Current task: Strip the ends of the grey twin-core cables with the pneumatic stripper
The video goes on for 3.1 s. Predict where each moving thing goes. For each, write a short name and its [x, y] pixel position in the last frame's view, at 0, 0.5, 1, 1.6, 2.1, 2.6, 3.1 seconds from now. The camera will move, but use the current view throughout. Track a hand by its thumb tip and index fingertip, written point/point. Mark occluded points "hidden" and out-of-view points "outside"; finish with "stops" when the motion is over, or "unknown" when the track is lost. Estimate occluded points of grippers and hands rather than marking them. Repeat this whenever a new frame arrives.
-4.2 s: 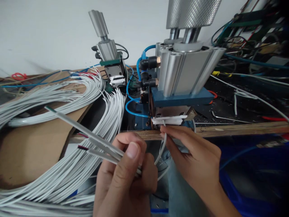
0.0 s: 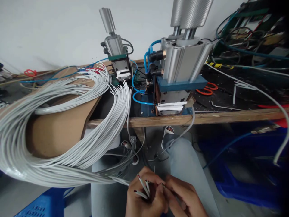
bunch of grey twin-core cables: [145, 189] [150, 201] [151, 184] [152, 184] [151, 182] [152, 180] [152, 186]
left hand: [162, 183]/[165, 187] [163, 205]/[163, 211] [163, 172]/[163, 183] [166, 172]/[166, 178] [166, 172]/[164, 176] [164, 169]/[164, 173] [163, 171]/[164, 182]

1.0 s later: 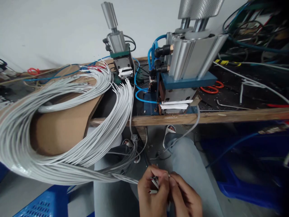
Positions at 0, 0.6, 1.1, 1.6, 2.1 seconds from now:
left hand: [166, 172]/[166, 182] [169, 172]/[169, 178] [169, 172]/[167, 176] [167, 168]/[167, 172] [167, 171]/[167, 181]

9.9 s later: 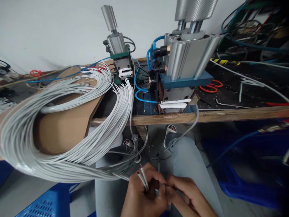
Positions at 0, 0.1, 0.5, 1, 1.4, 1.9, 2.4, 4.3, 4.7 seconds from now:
bunch of grey twin-core cables: [145, 182] [146, 178] [143, 177] [148, 175] [148, 177] [148, 177] [149, 179] [145, 146] [128, 144]
left hand: [160, 185]/[165, 186] [161, 190]/[165, 190] [159, 180]/[157, 182] [163, 195]/[164, 191] [161, 164]/[160, 176] [164, 165]/[163, 171] [162, 166]/[162, 176] [161, 134]/[159, 135] [154, 112]/[144, 118]

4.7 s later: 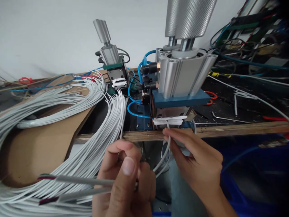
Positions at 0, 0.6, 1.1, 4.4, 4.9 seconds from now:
bunch of grey twin-core cables: [108, 186] [108, 192] [109, 197] [145, 208] [155, 212]
left hand: [141, 148]/[131, 148] [140, 145]/[138, 153] [137, 148]/[140, 157] outside outside
right hand: [170, 139]/[164, 130] [169, 135]/[163, 129] [169, 133]/[163, 128] outside outside

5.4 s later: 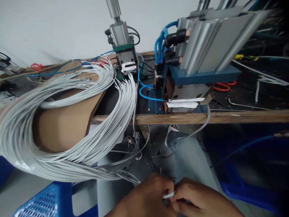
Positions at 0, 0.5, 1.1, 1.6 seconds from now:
bunch of grey twin-core cables: [168, 196] [152, 183] [153, 183] [154, 168]
left hand: [174, 205]/[172, 201] [167, 175]/[162, 185] [165, 174]/[166, 184] [172, 157]/[169, 170]
right hand: [175, 199]/[175, 211] [169, 180]/[161, 191] [170, 178]/[166, 195] [180, 184]/[170, 170]

